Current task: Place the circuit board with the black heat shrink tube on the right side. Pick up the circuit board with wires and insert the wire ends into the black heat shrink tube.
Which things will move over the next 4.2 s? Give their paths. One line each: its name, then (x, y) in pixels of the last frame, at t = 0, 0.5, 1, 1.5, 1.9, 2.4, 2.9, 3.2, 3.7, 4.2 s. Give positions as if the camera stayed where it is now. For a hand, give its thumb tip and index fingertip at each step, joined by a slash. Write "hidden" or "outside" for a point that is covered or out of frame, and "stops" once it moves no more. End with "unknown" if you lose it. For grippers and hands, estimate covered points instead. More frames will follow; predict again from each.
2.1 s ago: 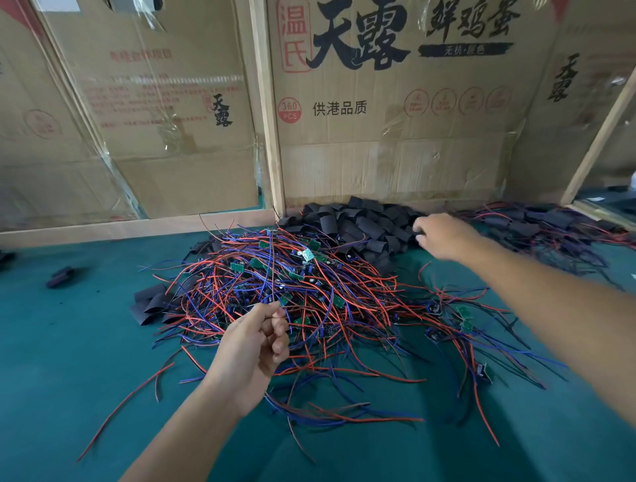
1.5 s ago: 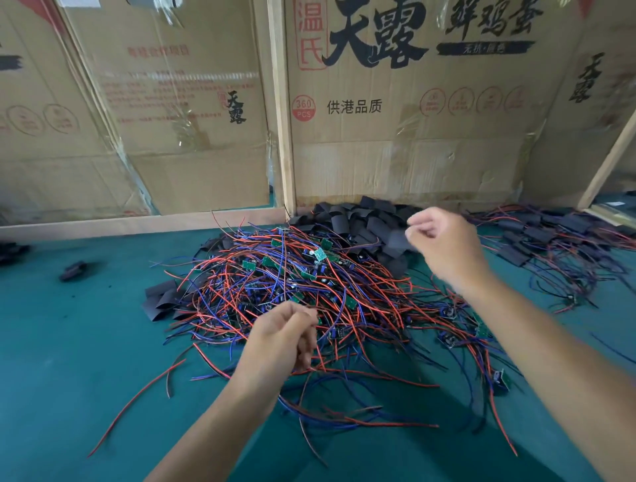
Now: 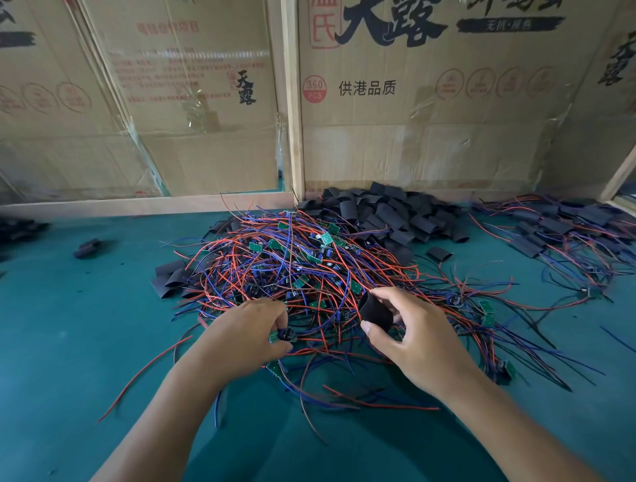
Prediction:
black heat shrink tube: (376, 312) (377, 312) (381, 308) (380, 305) (371, 305) (363, 332) (350, 357) (353, 350) (353, 350) (332, 348)
small green circuit board with wires: hidden (266, 311) (257, 255) (257, 240) (305, 271) (304, 266) (278, 250) (258, 242) (238, 236) (220, 227)
left hand: (293, 340)/(283, 326) (282, 310)/(279, 290) (254, 259)/(256, 250) (262, 249)/(253, 217) (309, 289)/(310, 273) (315, 280)/(306, 280) (285, 262)/(292, 249) (266, 248)/(267, 261) (243, 239)/(248, 254) (228, 229)/(233, 248)
right hand: (364, 325)/(367, 297) (364, 324)/(367, 297) (370, 320)/(371, 296) (371, 316)/(369, 294) (371, 325)/(354, 296) (359, 334)/(338, 323) (344, 355)/(320, 346) (346, 347)/(323, 342) (350, 352)/(325, 339) (325, 367)/(320, 346)

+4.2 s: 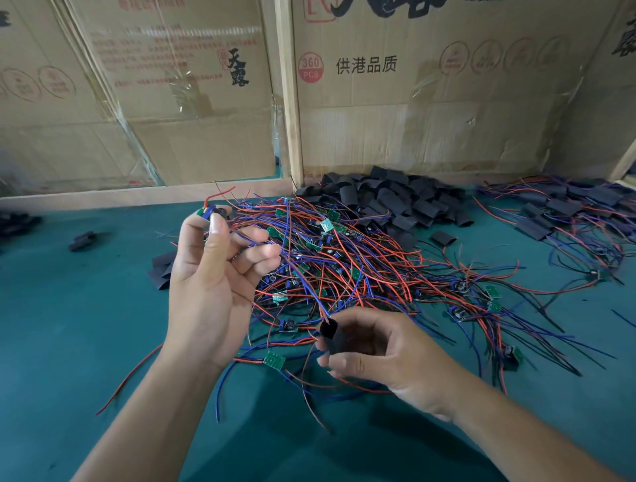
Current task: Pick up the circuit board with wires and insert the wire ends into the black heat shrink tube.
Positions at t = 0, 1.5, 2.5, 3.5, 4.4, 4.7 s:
black heat shrink tube: (333, 338) (363, 304) (368, 304) (364, 315) (385, 289) (475, 224)
small green circuit board with wires: (211, 213) (344, 286) (346, 298) (354, 314) (382, 289) (472, 225)
left hand: (219, 215)/(225, 235) (355, 297)/(358, 285) (344, 287)/(335, 296) (351, 318)/(340, 308) (332, 291)/(327, 293) (302, 280)/(304, 297)
right hand: (327, 358)/(321, 336) (355, 317)/(345, 306) (359, 317)/(356, 277) (357, 331)/(346, 288) (378, 295)/(383, 285) (473, 235)/(479, 223)

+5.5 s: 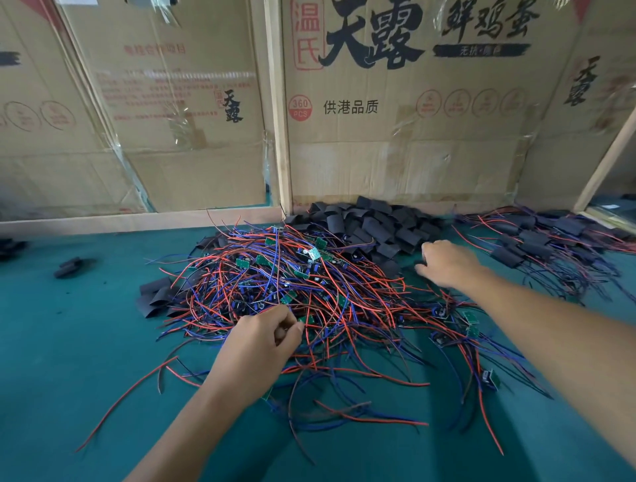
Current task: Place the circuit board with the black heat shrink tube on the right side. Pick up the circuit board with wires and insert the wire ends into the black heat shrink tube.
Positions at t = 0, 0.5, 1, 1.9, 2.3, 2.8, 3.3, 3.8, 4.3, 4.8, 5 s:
black heat shrink tube: (422, 260) (330, 343) (354, 332) (411, 317) (419, 311) (391, 312) (390, 321) (379, 326) (368, 339) (386, 330) (390, 326)
small green circuit board with wires: (314, 253) (314, 253) (314, 253) (306, 253) (245, 222) (257, 265) (258, 268) (258, 269) (260, 270) (320, 293) (323, 292)
left hand: (301, 322)/(293, 341) (364, 366)/(345, 322) (361, 357)/(351, 325) (310, 257)/(301, 252) (259, 209)/(262, 210) (263, 273)/(250, 255) (270, 276)/(259, 258) (266, 278)/(258, 260) (271, 277)/(260, 259) (308, 296)/(319, 287) (315, 298)/(326, 288)
right hand: (417, 262)/(431, 261) (339, 333)/(345, 348) (347, 338)/(337, 332) (381, 309)/(369, 308) (391, 304)/(378, 303) (367, 317)/(376, 299) (369, 325)/(368, 299) (369, 330)/(360, 304) (350, 343)/(354, 314) (351, 330)/(361, 308) (352, 327)/(366, 312)

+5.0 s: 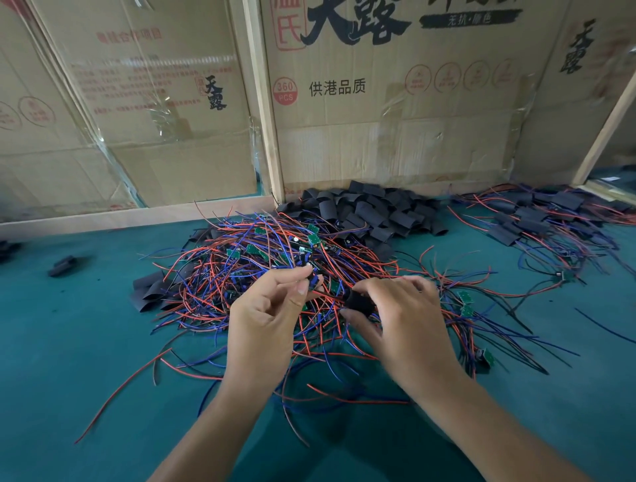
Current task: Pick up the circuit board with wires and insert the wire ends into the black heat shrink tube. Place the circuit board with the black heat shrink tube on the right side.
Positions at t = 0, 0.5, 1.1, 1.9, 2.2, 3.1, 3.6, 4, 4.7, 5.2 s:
black heat shrink tube: (360, 303) (358, 295) (363, 292) (368, 295) (367, 293) hidden hidden hidden hidden hidden
small green circuit board with wires: (309, 276) (341, 286) (355, 288) (363, 292) (364, 291) hidden hidden hidden hidden hidden
black heat shrink tube: hidden hidden hidden hidden hidden hidden hidden hidden (390, 206) (335, 320)
left hand: (302, 283)/(312, 272) (326, 290)/(342, 267) (334, 295)/(357, 274) (330, 295)/(346, 282) (329, 295)/(348, 283) (334, 310)/(331, 277) (329, 316)/(331, 298) (330, 314)/(332, 304) (325, 310)/(328, 301) (353, 326)/(351, 315)
right hand: (342, 310)/(357, 295) (340, 302)/(352, 289) (347, 300)/(353, 281) (363, 310)/(360, 279) (363, 300)/(360, 281) (515, 160)/(535, 136) (385, 220)/(389, 225) (380, 225)/(376, 234) (372, 206)/(390, 213) (338, 302)/(331, 302)

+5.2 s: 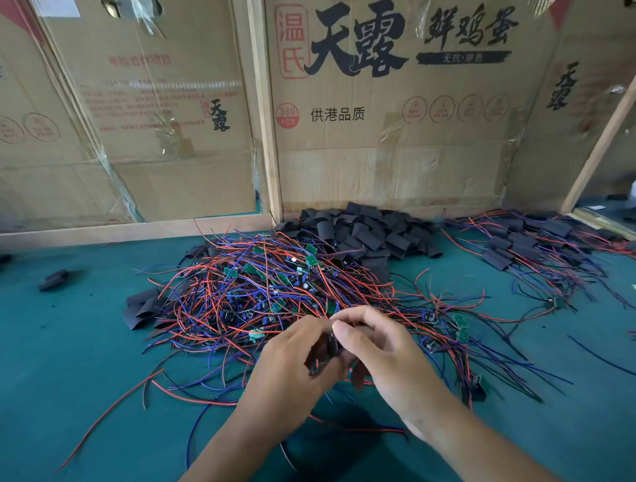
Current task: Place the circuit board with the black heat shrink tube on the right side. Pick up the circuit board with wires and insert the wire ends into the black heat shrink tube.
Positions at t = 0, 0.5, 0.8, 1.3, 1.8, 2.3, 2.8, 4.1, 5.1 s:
black heat shrink tube: (333, 346) (334, 348) (365, 325) (364, 322) (391, 303) (386, 309) (375, 321) (318, 377) (319, 371)
small green circuit board with wires: (247, 400) (247, 400) (247, 400) (244, 423) (263, 357) (241, 300) (231, 272) (199, 267) (219, 271)
left hand: (351, 352)/(349, 341) (345, 360)/(333, 364) (292, 329)/(270, 341) (255, 444)/(256, 405) (268, 364)/(268, 350) (243, 292)/(234, 294) (232, 276)/(252, 268) (211, 267)/(218, 263) (230, 274)/(235, 267)
right hand: (336, 327)/(328, 327) (329, 353)/(326, 323) (365, 314)/(350, 316) (366, 310)/(352, 313) (394, 289)/(377, 294) (389, 294)/(371, 305) (372, 304)/(355, 307) (324, 367)/(294, 375) (324, 368)/(304, 364)

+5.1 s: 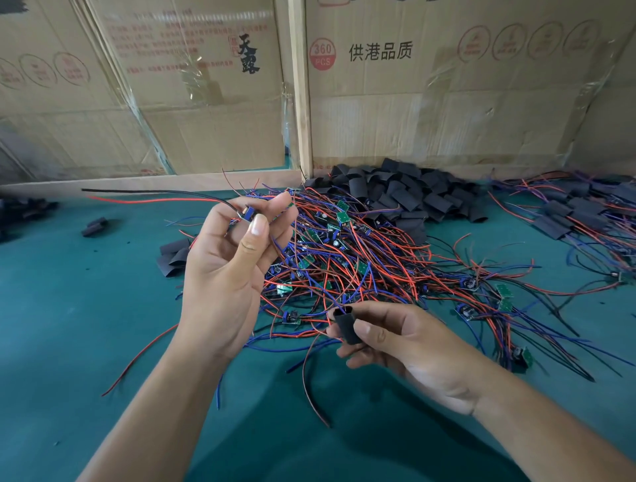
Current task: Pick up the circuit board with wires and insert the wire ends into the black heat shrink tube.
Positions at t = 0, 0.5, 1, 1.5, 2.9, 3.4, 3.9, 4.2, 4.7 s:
black heat shrink tube: (349, 327) (353, 313) (371, 286) (380, 286) (373, 297) (365, 307) (365, 326) (371, 315) (546, 165)
small green circuit board with wires: (248, 214) (262, 219) (343, 267) (352, 276) (361, 294) (358, 305) (360, 324) (368, 313) (546, 165)
left hand: (260, 220)/(265, 214) (274, 228)/(280, 221) (354, 278)/(353, 262) (360, 289)/(347, 285) (354, 297)/(352, 286) (349, 309)/(342, 299) (352, 321)/(346, 314) (357, 315)/(352, 310) (308, 272)/(323, 278)
right hand: (355, 324)/(333, 320) (350, 318)/(340, 308) (368, 294)/(362, 272) (373, 297)/(365, 266) (370, 306)/(361, 273) (364, 314)/(352, 281) (355, 334)/(343, 303) (376, 321)/(355, 298) (543, 172)/(550, 166)

